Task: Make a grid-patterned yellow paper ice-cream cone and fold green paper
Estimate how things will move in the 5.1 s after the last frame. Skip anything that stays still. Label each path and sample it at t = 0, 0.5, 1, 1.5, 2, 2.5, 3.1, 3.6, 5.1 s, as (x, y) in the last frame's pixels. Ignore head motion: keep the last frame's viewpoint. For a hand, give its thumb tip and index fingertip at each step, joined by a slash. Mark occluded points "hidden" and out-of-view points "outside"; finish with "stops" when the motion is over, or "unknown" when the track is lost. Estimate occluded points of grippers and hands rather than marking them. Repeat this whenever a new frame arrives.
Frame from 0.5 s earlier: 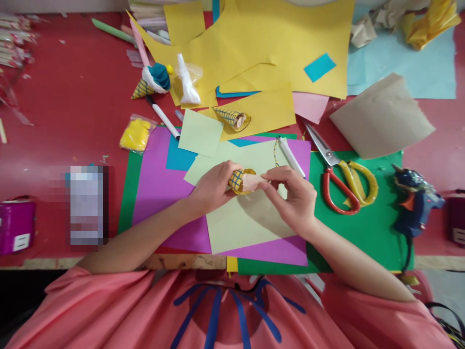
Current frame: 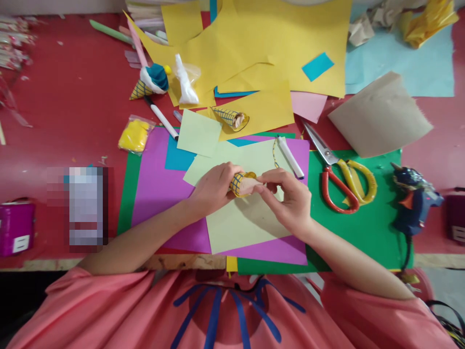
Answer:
yellow grid-patterned paper cone: (239, 184) (238, 185) (231, 192) (232, 191) (232, 191) (232, 189) (229, 187) (230, 179) (230, 184)
folded beige tissue wad: (248, 185) (245, 184) (233, 193) (233, 192) (234, 191) (231, 192) (227, 185) (226, 178) (226, 182)
left hand: (241, 189)/(239, 180) (239, 189)/(240, 177) (242, 196)/(235, 189) (241, 192)/(235, 187) (237, 194)/(236, 187) (238, 193)/(234, 186) (243, 189)/(232, 182) (237, 183)/(235, 171) (237, 185)/(230, 179)
right hand: (258, 188)/(260, 183) (255, 192)/(249, 182) (244, 201)/(234, 187) (241, 192)/(236, 190) (241, 185)/(236, 177) (232, 194)/(231, 178) (235, 176)/(225, 173) (234, 173)/(228, 165) (233, 181)/(224, 174)

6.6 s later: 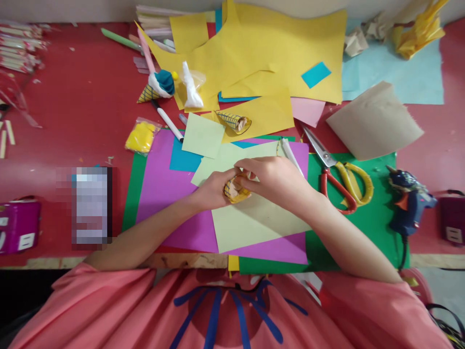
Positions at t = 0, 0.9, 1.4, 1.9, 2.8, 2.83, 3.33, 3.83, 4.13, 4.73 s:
yellow grid-patterned paper cone: (235, 190) (237, 186) (237, 193) (232, 177) (207, 147) (207, 147) (198, 140) stops
folded beige tissue wad: (233, 188) (235, 185) (234, 191) (228, 178) hidden hidden hidden hidden hidden hidden
beige tissue roll: (375, 121) (375, 121) (375, 121) (375, 121) (274, 168) (274, 168) (281, 171) (296, 166) (306, 159) (367, 117)
beige tissue sheet: hidden hidden hidden hidden hidden hidden (263, 201) (244, 198) (237, 197) (237, 179)
left hand: (244, 196)/(244, 182) (243, 191)/(239, 183) (242, 197)/(241, 189) (252, 183)/(232, 178) (213, 157)/(211, 138) (213, 157)/(211, 134) (252, 193)/(239, 200) (247, 185)/(245, 170) (240, 168)/(234, 175) (231, 158)/(217, 172)
right hand: (243, 176)/(239, 172) (239, 186)/(232, 177) (240, 188)/(233, 181) (365, 111)/(405, 78) (273, 190)/(288, 150) (273, 189)/(286, 150) (290, 182)/(289, 153) (315, 158)/(296, 157) (333, 148)/(305, 148) (396, 125)/(363, 123)

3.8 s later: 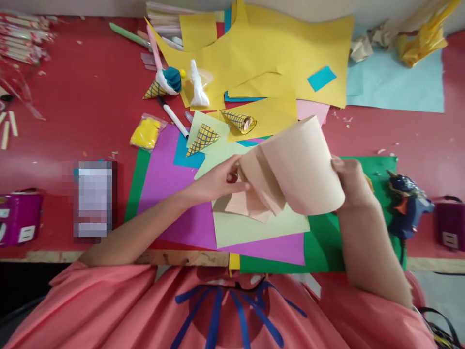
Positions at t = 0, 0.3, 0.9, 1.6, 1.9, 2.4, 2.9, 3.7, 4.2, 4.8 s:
beige tissue roll: (304, 167) (314, 161) (376, 122) (364, 117) stops
beige tissue sheet: (248, 197) (242, 196) (243, 178) (245, 172) (247, 170) (250, 177) (246, 178) (241, 188) (245, 185) (247, 188)
left hand: (252, 184)/(250, 169) (246, 167)/(240, 174) (238, 156)/(222, 171) (231, 150)/(233, 155) (220, 147)/(229, 146) (239, 170)/(237, 168) (228, 169)/(230, 173) (233, 181)/(233, 180) (239, 193)/(255, 185) (238, 182)/(241, 180)
right hand: (321, 159)/(302, 158) (340, 150)/(311, 149) (403, 130)/(370, 127) (289, 165)/(292, 139) (256, 174)/(251, 166) (268, 169)/(262, 164) (270, 170)/(269, 160) (245, 193)/(253, 206) (258, 180)/(254, 185) (257, 184)/(245, 181)

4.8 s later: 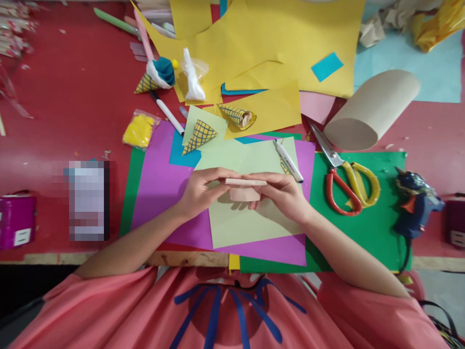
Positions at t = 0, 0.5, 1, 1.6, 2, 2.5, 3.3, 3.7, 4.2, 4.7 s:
yellow grid-patterned paper cone: (201, 136) (204, 134) (232, 168) (239, 185) (241, 188) (242, 189) (249, 174) (249, 171) (254, 172) (254, 177)
beige tissue sheet: (245, 188) (251, 175) (273, 169) (253, 186) (248, 190) (246, 189) (256, 172) (250, 171) (251, 173) hidden
left hand: (235, 182)/(239, 179) (206, 146)/(201, 126) (224, 172)/(228, 155) (233, 186)/(243, 173) (236, 189)/(241, 182) (241, 194)/(244, 181) (247, 173)/(251, 172) (250, 170)/(250, 170) (252, 172)/(254, 167) (253, 173)/(257, 172)
right hand: (255, 185)/(243, 181) (262, 175)/(259, 171) (275, 168)/(278, 160) (257, 184)/(252, 179) (252, 191)/(251, 192) (247, 184)/(256, 174) (268, 169)/(261, 172) (258, 177)/(255, 178) (254, 175)/(261, 162) (256, 174)/(263, 177)

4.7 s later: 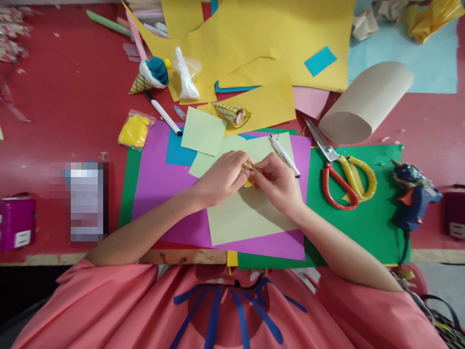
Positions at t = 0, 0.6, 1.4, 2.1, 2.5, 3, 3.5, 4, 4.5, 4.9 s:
yellow grid-patterned paper cone: (248, 174) (248, 174) (240, 187) (241, 184) (244, 188) (250, 176) (247, 169) (249, 177) (248, 167) (248, 168)
beige tissue sheet: hidden hidden (242, 186) (244, 183) (245, 185) (250, 174) hidden hidden hidden hidden
left hand: (248, 169)/(252, 168) (249, 177)/(252, 170) (247, 188)/(244, 186) (252, 190)/(247, 183) (249, 193)/(249, 184) (250, 176)/(257, 169) (251, 168)/(261, 160) (250, 169)/(255, 171) (247, 168)/(248, 158) (245, 166)/(251, 162)
right hand: (250, 171)/(258, 173) (250, 172)/(259, 169) (241, 185)/(250, 173) (245, 187)/(244, 167) (242, 189)/(242, 170) (249, 176)/(256, 160) (254, 168)/(263, 182) (254, 173)/(266, 186) (256, 169)/(263, 178) (250, 171)/(246, 156)

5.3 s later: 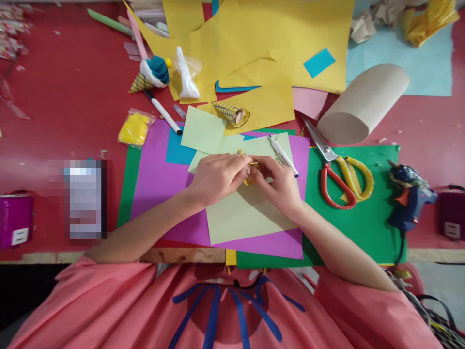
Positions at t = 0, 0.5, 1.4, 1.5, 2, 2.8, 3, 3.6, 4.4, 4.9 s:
yellow grid-patterned paper cone: (248, 168) (248, 167) (246, 165) (247, 167) (246, 164) (245, 156) (249, 156) (245, 131) stops
yellow grid-patterned paper cone: (232, 114) (232, 114) (232, 114) (232, 114) (232, 114) (232, 114) (232, 114) (232, 114) (226, 106) (223, 38)
beige tissue sheet: hidden (248, 168) hidden hidden hidden (249, 166) (254, 158) hidden hidden hidden
small light green paper square: (203, 130) (203, 130) (203, 130) (203, 130) (203, 130) (203, 130) (203, 130) (205, 132) (212, 153) (213, 150)
left hand: (245, 166)/(250, 163) (244, 165)/(246, 155) (244, 171)/(249, 161) (245, 170)/(251, 160) (243, 164)/(241, 168) (246, 165)/(243, 161) (236, 150)/(239, 143) (202, 123)/(195, 105) (209, 126)/(208, 127) (200, 130)/(212, 130)
right hand: (253, 170)/(246, 162) (249, 176)/(250, 162) (250, 169)/(255, 169) (252, 168)/(257, 171) (251, 169)/(253, 169) (251, 167)/(249, 153) (259, 159)/(255, 148) (269, 151)/(272, 128) (246, 107)/(235, 115) (254, 89)/(245, 43)

